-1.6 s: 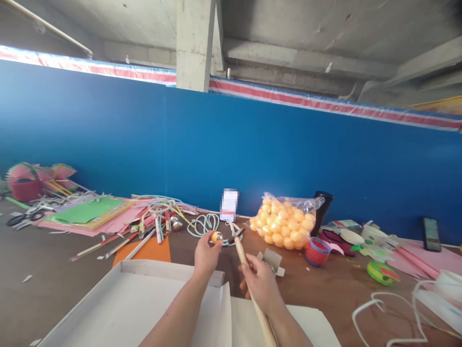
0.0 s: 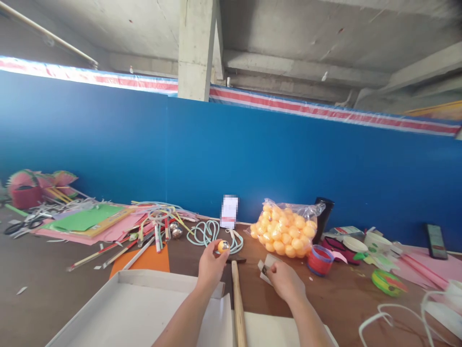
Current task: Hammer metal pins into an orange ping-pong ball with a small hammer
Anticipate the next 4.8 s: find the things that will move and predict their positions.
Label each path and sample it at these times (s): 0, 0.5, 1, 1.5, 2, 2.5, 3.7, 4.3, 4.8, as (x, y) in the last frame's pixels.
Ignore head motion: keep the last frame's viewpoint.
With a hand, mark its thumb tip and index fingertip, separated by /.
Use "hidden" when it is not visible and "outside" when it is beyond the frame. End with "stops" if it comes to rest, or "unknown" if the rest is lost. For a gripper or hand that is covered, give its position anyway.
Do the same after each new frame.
orange ping-pong ball studded with pins: (223, 248) (228, 249) (239, 256) (244, 257) (245, 259) (245, 261) (245, 262) stops
small metal pin: hidden (258, 260) (254, 261) (249, 260) (248, 259) (250, 259) (248, 260) (248, 262) (249, 264)
left hand: (228, 249)/(223, 242) (233, 251)/(228, 242) (244, 261)/(241, 249) (243, 256)/(247, 252) (244, 258)/(246, 255) (245, 260)/(246, 257) (245, 260)/(245, 259) (247, 263)/(247, 260) (247, 265)/(247, 261)
right hand: (269, 268)/(270, 275) (260, 257)/(260, 262) (257, 258)/(256, 253) (253, 259)/(250, 260) (253, 259)/(250, 259) (254, 259)/(253, 261) (252, 261)/(252, 264) stops

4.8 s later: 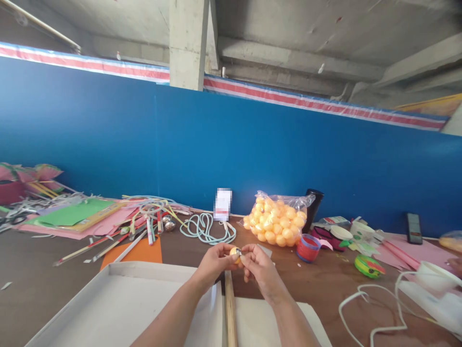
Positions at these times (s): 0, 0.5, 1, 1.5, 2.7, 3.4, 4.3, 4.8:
small wooden-handled hammer: (230, 298) (230, 298) (230, 298) (228, 289) (235, 273) stops
orange ping-pong ball studded with pins: (235, 254) (235, 256) (235, 250) (220, 239) (210, 236) stops
left hand: (238, 254)/(238, 251) (238, 257)/(238, 252) (235, 249)/(237, 247) (221, 237)/(222, 234) (215, 232)/(210, 229) stops
right hand: (241, 253)/(243, 251) (241, 255)/(243, 253) (242, 249)/(244, 251) (226, 282)/(230, 274) (230, 260)/(230, 242) (231, 259)/(231, 243) (235, 256)/(234, 241) (231, 259)/(231, 242)

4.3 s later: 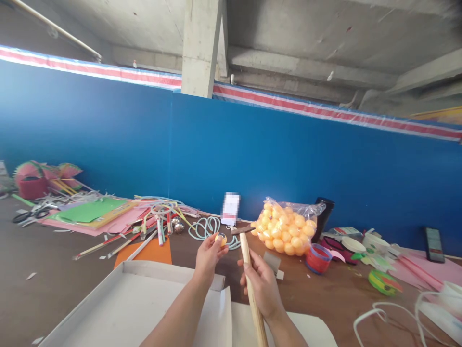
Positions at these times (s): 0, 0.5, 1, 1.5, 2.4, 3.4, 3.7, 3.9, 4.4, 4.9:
small wooden-handled hammer: (250, 280) (247, 280) (248, 280) (249, 292) (237, 300) stops
orange ping-pong ball studded with pins: (221, 240) (221, 242) (222, 240) (227, 240) (231, 243) (233, 245) (233, 245) (234, 244) (236, 249) (246, 258)
left hand: (222, 236)/(220, 235) (223, 237)/(222, 234) (222, 237)/(221, 232) (226, 238)/(227, 233) (227, 240)/(229, 237) (233, 243)/(234, 235) (233, 243)/(234, 236) (233, 243)/(234, 236) (235, 245)/(237, 239) (245, 254)/(250, 253)
right hand: (245, 262)/(243, 247) (241, 265)/(240, 248) (242, 264)/(241, 249) (240, 272)/(234, 266) (241, 272)/(234, 272) (264, 265)/(265, 270) (267, 262)/(266, 269) (269, 261)/(268, 266) (257, 256)/(253, 259) (247, 256)/(246, 263)

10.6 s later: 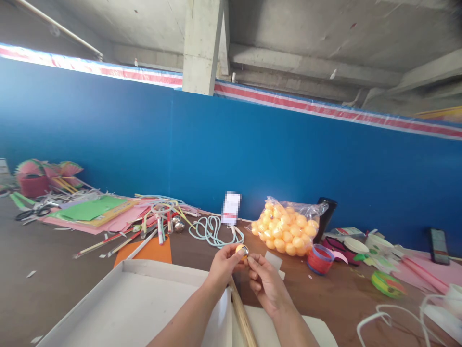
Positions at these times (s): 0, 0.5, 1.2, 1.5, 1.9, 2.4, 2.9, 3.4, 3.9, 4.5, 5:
small wooden-handled hammer: (238, 302) (238, 302) (238, 302) (238, 302) (238, 302) (238, 302) (238, 302) (238, 302) (238, 302) (246, 298) (250, 279)
orange ping-pong ball studded with pins: (242, 253) (242, 252) (241, 252) (242, 252) (241, 253) (241, 253) (241, 254) (240, 253) (237, 248) (222, 240) (216, 239)
left hand: (244, 249)/(245, 246) (243, 249)/(245, 246) (243, 248)/(244, 247) (243, 248)/(245, 248) (243, 249)/(244, 248) (243, 250)/(245, 249) (244, 252)/(244, 251) (243, 251)/(243, 249) (235, 243)/(238, 245) (222, 235)/(221, 235) (219, 234)/(217, 231)
right hand: (251, 257)/(249, 258) (251, 257)/(249, 259) (249, 257)/(248, 260) (249, 256)/(248, 259) (249, 255)/(249, 255) (249, 256)/(248, 251) (248, 256)/(247, 251) (247, 255)/(246, 250) (248, 259)/(246, 258) (239, 285)/(238, 287) (243, 263)/(241, 250)

